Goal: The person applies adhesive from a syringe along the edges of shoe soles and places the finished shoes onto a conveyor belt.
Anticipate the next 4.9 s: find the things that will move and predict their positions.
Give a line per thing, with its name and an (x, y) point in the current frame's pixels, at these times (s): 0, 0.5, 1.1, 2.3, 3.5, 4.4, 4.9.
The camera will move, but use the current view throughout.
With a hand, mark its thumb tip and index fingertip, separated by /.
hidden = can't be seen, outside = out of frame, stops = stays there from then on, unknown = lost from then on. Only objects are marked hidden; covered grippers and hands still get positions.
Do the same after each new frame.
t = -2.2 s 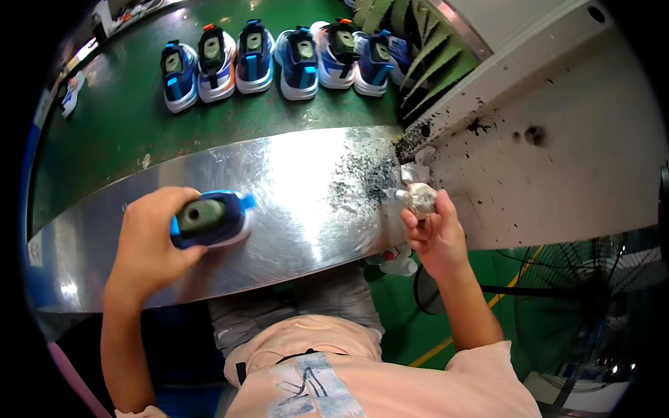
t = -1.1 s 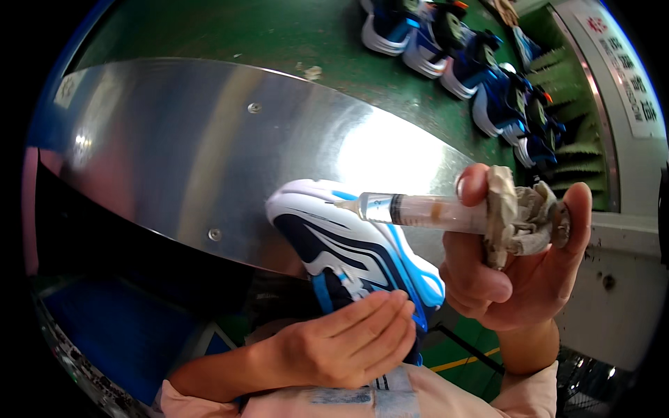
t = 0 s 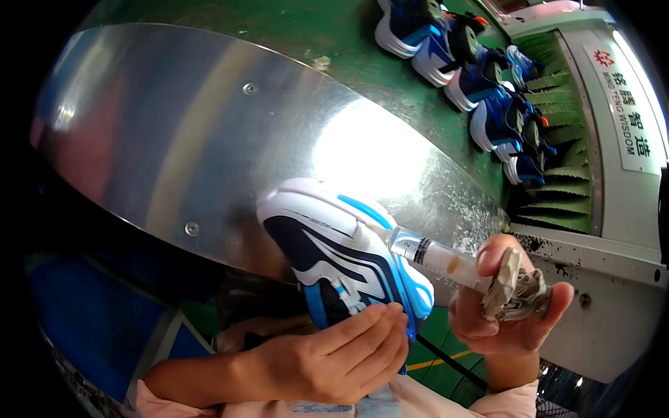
syringe with tape-wrapped grip: (465, 270) (461, 315) (461, 337) (473, 312) (461, 287) (466, 320) (479, 336)
navy, blue and white sneaker: (347, 261) (344, 263) (379, 276) (422, 270) (441, 271) (351, 306) (362, 302)
left hand: (380, 353)/(391, 340) (373, 339)/(390, 334) (378, 332)/(393, 323) (403, 305)/(438, 246) (428, 320)/(468, 294) (348, 351)/(358, 358) (333, 332)/(347, 344)
right hand: (597, 282)/(464, 264) (545, 342)/(447, 306) (527, 351)/(456, 335) (494, 332)/(453, 304) (485, 290)/(473, 282) (550, 324)/(449, 316) (536, 348)/(467, 331)

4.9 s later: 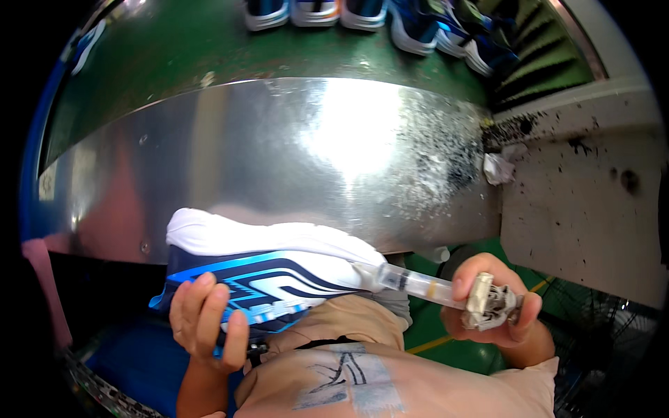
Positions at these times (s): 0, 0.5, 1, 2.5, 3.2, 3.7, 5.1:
syringe with tape-wrapped grip: (439, 291) (457, 290) (427, 300) (402, 194) (461, 244) (427, 237) (461, 189)
navy, blue and white sneaker: (267, 272) (268, 258) (283, 238) (247, 226) (253, 230) (254, 218) (232, 3)
left hand: (252, 308)/(239, 316) (258, 297)/(227, 276) (262, 280)/(232, 216) (247, 269)/(205, 244) (239, 278)/(202, 249) (241, 262)/(196, 212) outside
right hand: (553, 299)/(431, 284) (539, 311)/(437, 285) (498, 373)/(429, 310) (367, 310)/(405, 191) (559, 253)/(436, 242) (522, 264)/(400, 238) (428, 224)/(454, 192)

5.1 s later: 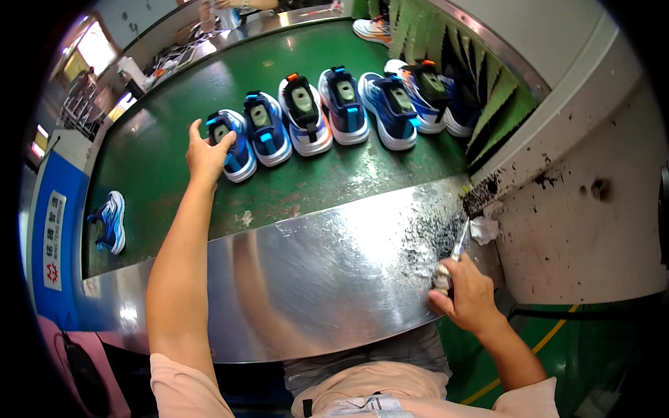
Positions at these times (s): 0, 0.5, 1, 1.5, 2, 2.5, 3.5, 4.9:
syringe with tape-wrapped grip: (452, 259) (458, 278) (455, 274) (442, 273) (431, 289) (438, 277) (438, 268) (435, 278)
navy, blue and white sneaker: (110, 222) (112, 219) (114, 226) (143, 259) (253, 294) (293, 323) (288, 332) (278, 325)
left hand: (232, 135)/(202, 123) (123, 229)/(111, 238) (105, 237)/(104, 246) (119, 279)/(121, 281) (276, 342)/(252, 316) (282, 346)/(297, 325) (286, 358)/(295, 350) (288, 347)/(297, 330)
right hand: (431, 296)/(446, 264) (471, 312)/(458, 275) (434, 316)/(456, 278) (417, 313)/(438, 275) (415, 320)/(425, 282) (423, 303)/(431, 268) (428, 295)/(435, 258) (433, 293)/(435, 265)

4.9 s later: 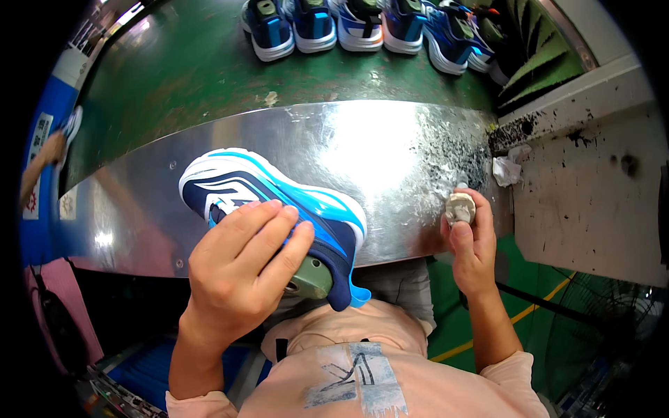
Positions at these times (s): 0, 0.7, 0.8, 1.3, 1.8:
syringe with tape-wrapped grip: (460, 205) (236, 157) (216, 164) (196, 177) (283, 206)
navy, blue and white sneaker: (277, 219) (277, 240) (279, 238) (288, 235) (276, 237)
left hand: (283, 255)/(300, 231) (318, 308)/(323, 288) (320, 311)/(325, 290) (327, 318)/(327, 292) (314, 313)/(322, 294)
right hand: (458, 220)/(460, 192) (302, 14)/(218, 136) (258, 39)/(199, 151) (191, 68)/(199, 166) (353, 120)/(290, 191)

